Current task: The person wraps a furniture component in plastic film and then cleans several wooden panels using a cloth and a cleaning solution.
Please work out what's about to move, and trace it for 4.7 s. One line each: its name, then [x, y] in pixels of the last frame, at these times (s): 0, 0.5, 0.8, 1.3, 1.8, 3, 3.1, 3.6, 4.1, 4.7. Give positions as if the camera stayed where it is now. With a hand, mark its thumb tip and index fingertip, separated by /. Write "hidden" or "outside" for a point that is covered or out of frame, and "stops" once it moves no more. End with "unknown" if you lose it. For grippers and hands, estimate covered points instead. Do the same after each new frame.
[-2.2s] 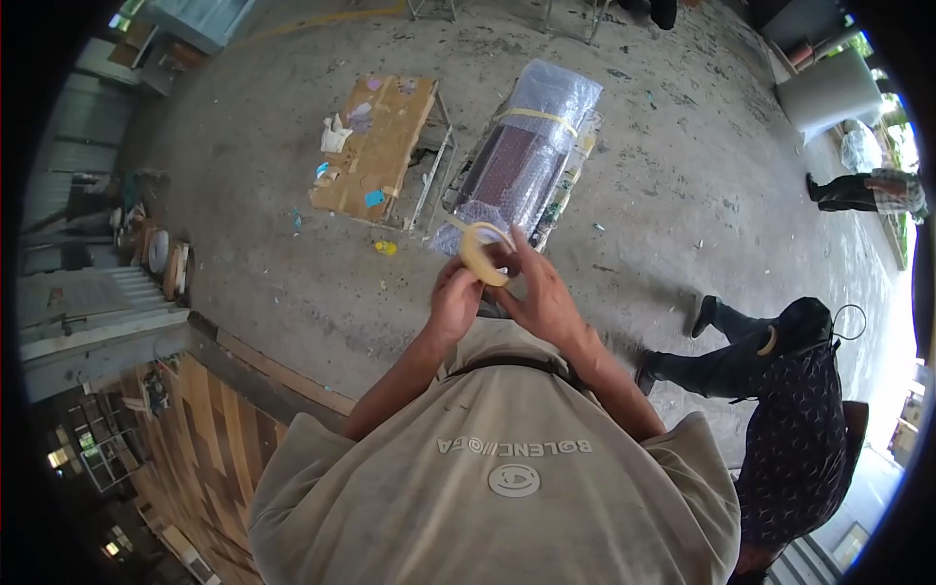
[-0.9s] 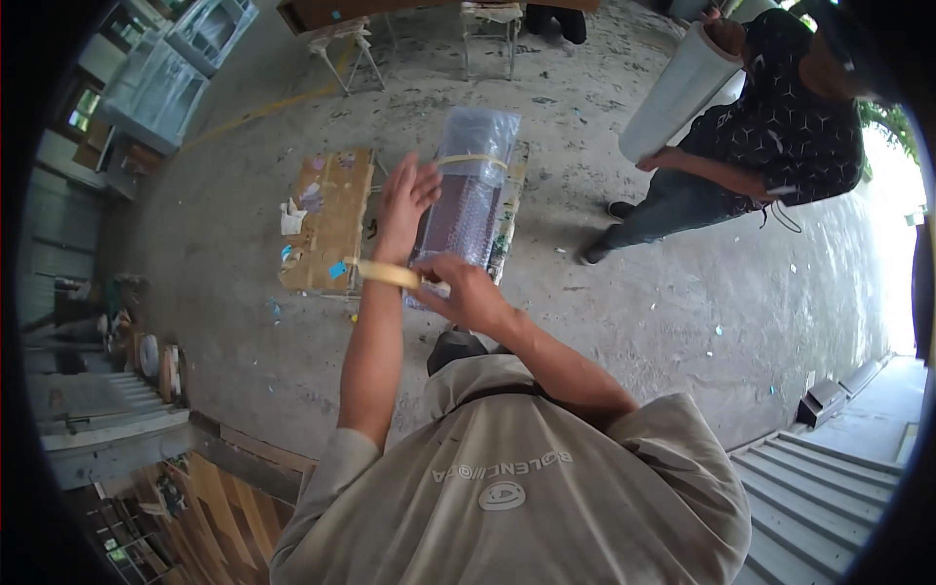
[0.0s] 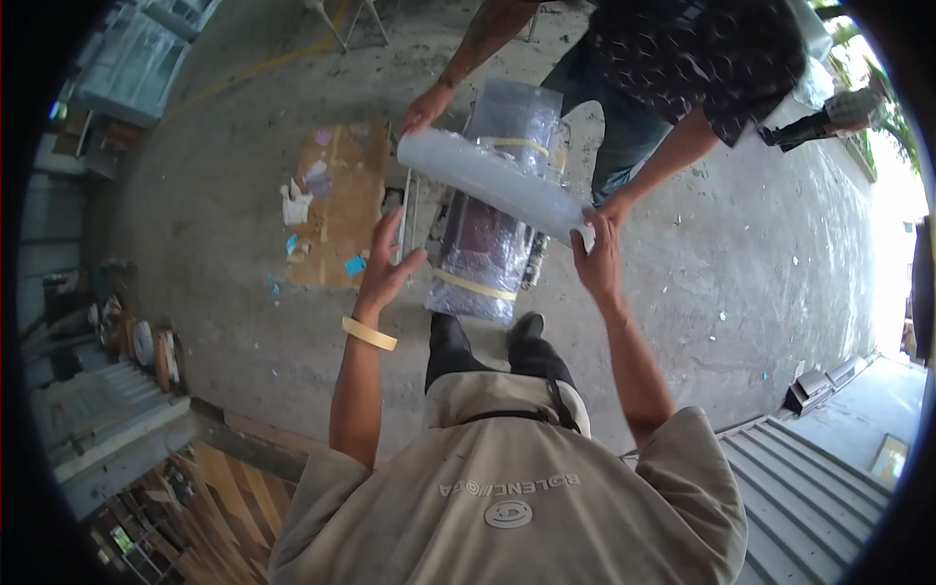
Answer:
roll of yellow masking tape: [369, 333] [443, 180] [428, 188] [387, 189] [370, 200] [316, 239] [315, 236] [312, 245] [310, 250] [309, 239]
roll of clear stretch film: [494, 186] [517, 199] [501, 199] [497, 208] [495, 218] [491, 246] [493, 245] [491, 251] [483, 259] [482, 262]
left hand: [419, 252]/[397, 211] [523, 167]/[517, 129] [481, 165]/[480, 160] [424, 152]/[405, 154] [400, 154]/[403, 167] [348, 167]/[356, 180] [346, 164]/[357, 178] [337, 172]/[354, 183] [334, 182]/[353, 180] [329, 167]/[354, 167]
right hand: [573, 235]/[585, 213] [620, 204]/[613, 216] [582, 208]/[583, 203] [607, 243]/[606, 253] [596, 257]/[590, 268] [643, 323]/[619, 313] [646, 327]/[622, 315] [648, 332]/[622, 316] [640, 335]/[613, 323] [642, 353]/[613, 338]

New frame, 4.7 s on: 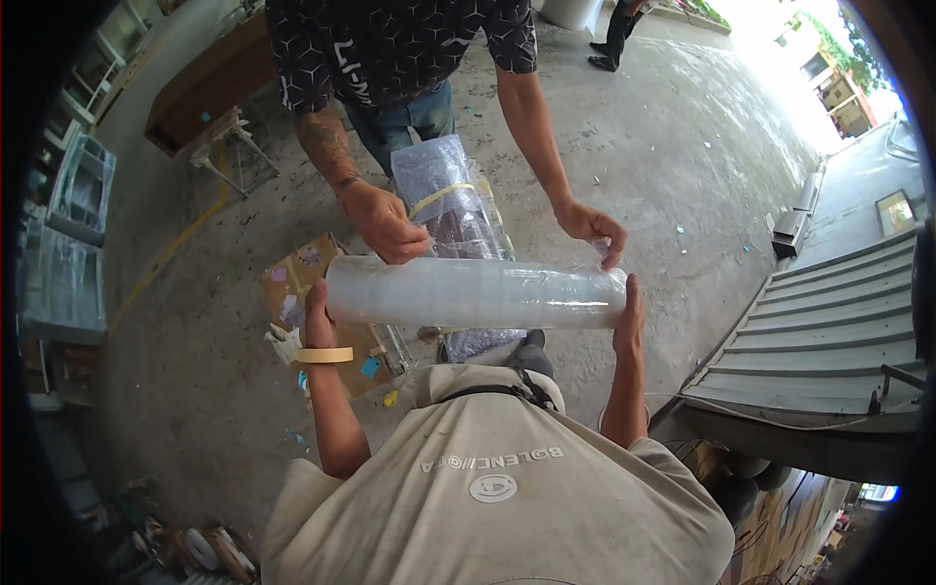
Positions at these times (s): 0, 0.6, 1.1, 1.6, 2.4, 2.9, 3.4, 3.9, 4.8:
roll of yellow masking tape: [325, 355] [314, 384] [316, 362] [322, 368] [307, 373] [309, 406] [318, 418] [328, 397] [389, 442]
roll of clear stretch film: [477, 294] [462, 300] [469, 293] [473, 296] [464, 312] [465, 332] [467, 316] [474, 310] [494, 396]
left hand: [312, 284]/[330, 276] [295, 311]/[318, 301] [308, 287]/[327, 281] [315, 301]/[328, 290] [311, 304]/[333, 302] [307, 333]/[331, 327] [310, 342]/[322, 330] [347, 330]/[346, 320] [403, 403]/[399, 413]
right hand: [637, 278]/[610, 286] [611, 263]/[592, 276] [641, 279]/[610, 282] [642, 284]/[610, 284] [617, 277]/[597, 298] [618, 273]/[597, 298] [618, 244]/[599, 264] [613, 259]/[606, 275] [579, 342]/[582, 356]

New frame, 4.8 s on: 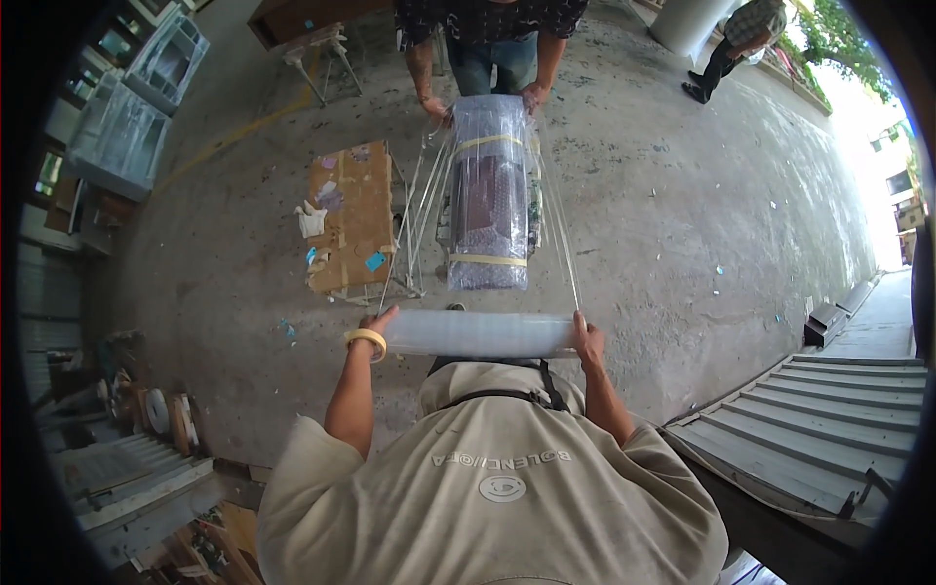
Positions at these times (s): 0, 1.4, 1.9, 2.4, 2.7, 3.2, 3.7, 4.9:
roll of yellow masking tape: [366, 341] [382, 341] [348, 332] [303, 335] [328, 337] [360, 329] [363, 328] [330, 304]
roll of clear stretch film: [480, 333] [499, 337] [493, 292] [496, 258] [483, 294] [488, 309] [466, 329] [493, 251]
left hand: [393, 307]/[387, 320] [412, 313]/[408, 327] [377, 278]/[375, 276] [289, 245]/[299, 233] [337, 263]/[338, 270] [374, 272]/[368, 280] [390, 290]/[375, 304] [329, 223]/[337, 235]
right hand: [578, 313]/[577, 333] [606, 309]/[595, 329] [633, 274]/[612, 290] [697, 277]/[665, 282] [635, 292]/[615, 299] [603, 300]/[596, 318] [559, 315]/[560, 336] [649, 245]/[636, 260]

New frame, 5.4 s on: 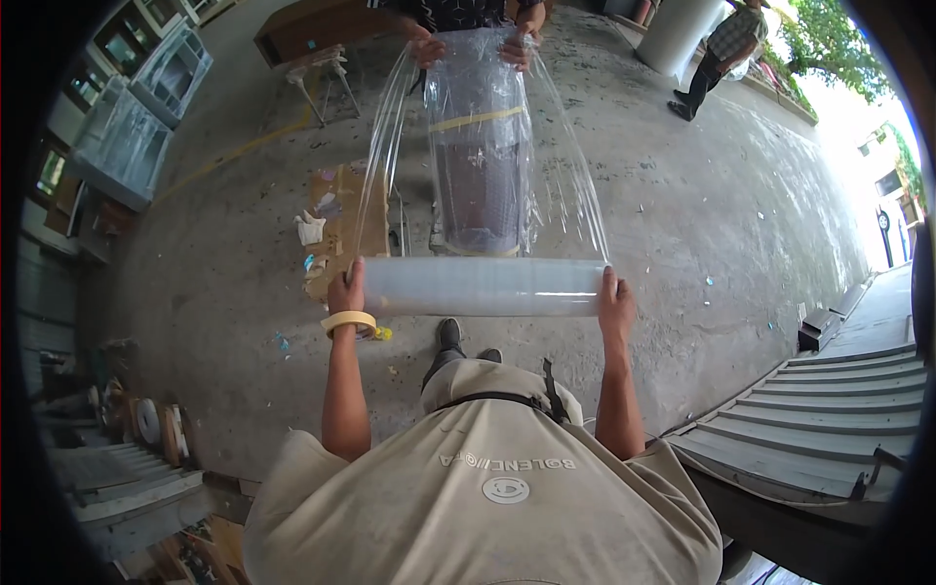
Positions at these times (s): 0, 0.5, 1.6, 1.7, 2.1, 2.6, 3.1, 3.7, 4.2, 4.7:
roll of yellow masking tape: [350, 322] [369, 326] [359, 337] [361, 341] [343, 326] [308, 299] [353, 265] [371, 295] [365, 305] [378, 317]
roll of clear stretch film: [483, 287] [479, 328] [465, 345] [463, 343] [468, 302] [460, 250] [498, 246] [486, 300] [476, 310] [481, 333]
left hand: [358, 258]/[351, 270] [390, 291]/[375, 311] [380, 305]/[368, 326] [378, 305]/[368, 327] [356, 273]/[356, 291] [296, 242]/[298, 236] [368, 203]/[363, 228] [389, 256]/[375, 275] [386, 264]/[372, 285] [399, 279]/[381, 296]
right hand: [612, 270]/[605, 288] [573, 311]/[575, 331] [557, 327]/[560, 347] [557, 322]/[561, 342] [569, 285]/[571, 304] [598, 235]/[597, 251] [628, 241]/[622, 261] [583, 289]/[587, 311] [575, 297]/[580, 321] [575, 316]/[581, 338]

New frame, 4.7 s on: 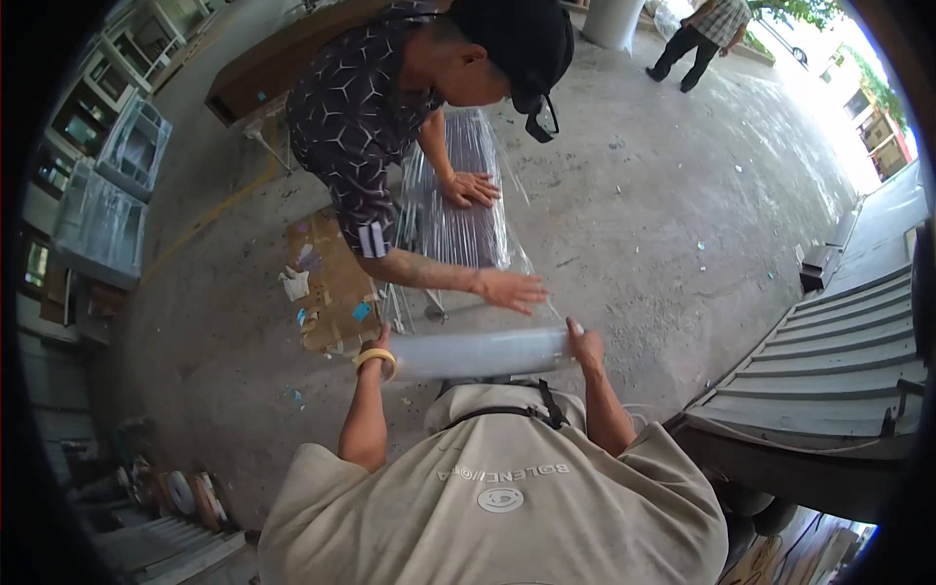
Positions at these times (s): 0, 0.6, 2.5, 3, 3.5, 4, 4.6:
roll of yellow masking tape: [376, 360] [358, 368] [339, 526] [354, 536] [322, 479] [342, 421] [360, 395]
roll of clear stretch film: [478, 354] [479, 358] [416, 369] [397, 355] stops
left hand: [387, 319]/[374, 339] [376, 324]/[365, 352] [340, 500]/[339, 504] [364, 514]/[365, 512] [338, 455]/[335, 451] [373, 401]/[369, 388] [397, 387]/[381, 358]
right hand: [567, 316]/[579, 335] [581, 328]/[589, 342] [402, 385]/[411, 375] [386, 375]/[391, 364] [411, 349]/[426, 340] [496, 338]/[513, 353] [465, 341]/[492, 327]

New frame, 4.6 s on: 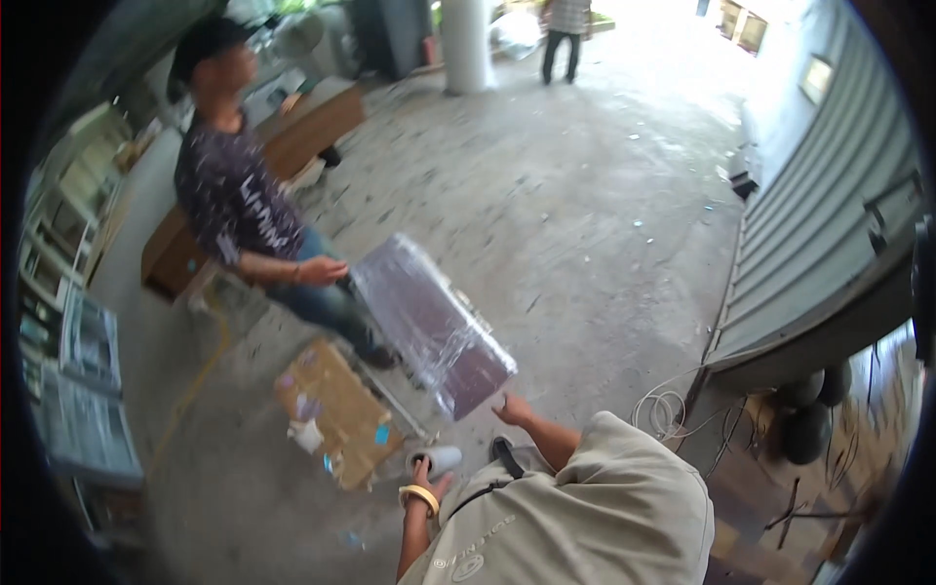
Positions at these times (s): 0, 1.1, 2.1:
roll of yellow masking tape: [420, 499] [373, 583] [387, 553]
left hand: [451, 477]/[423, 458] outside unknown
right hand: [491, 410]/[508, 387] [578, 422]/[581, 428] [568, 427]/[571, 434]

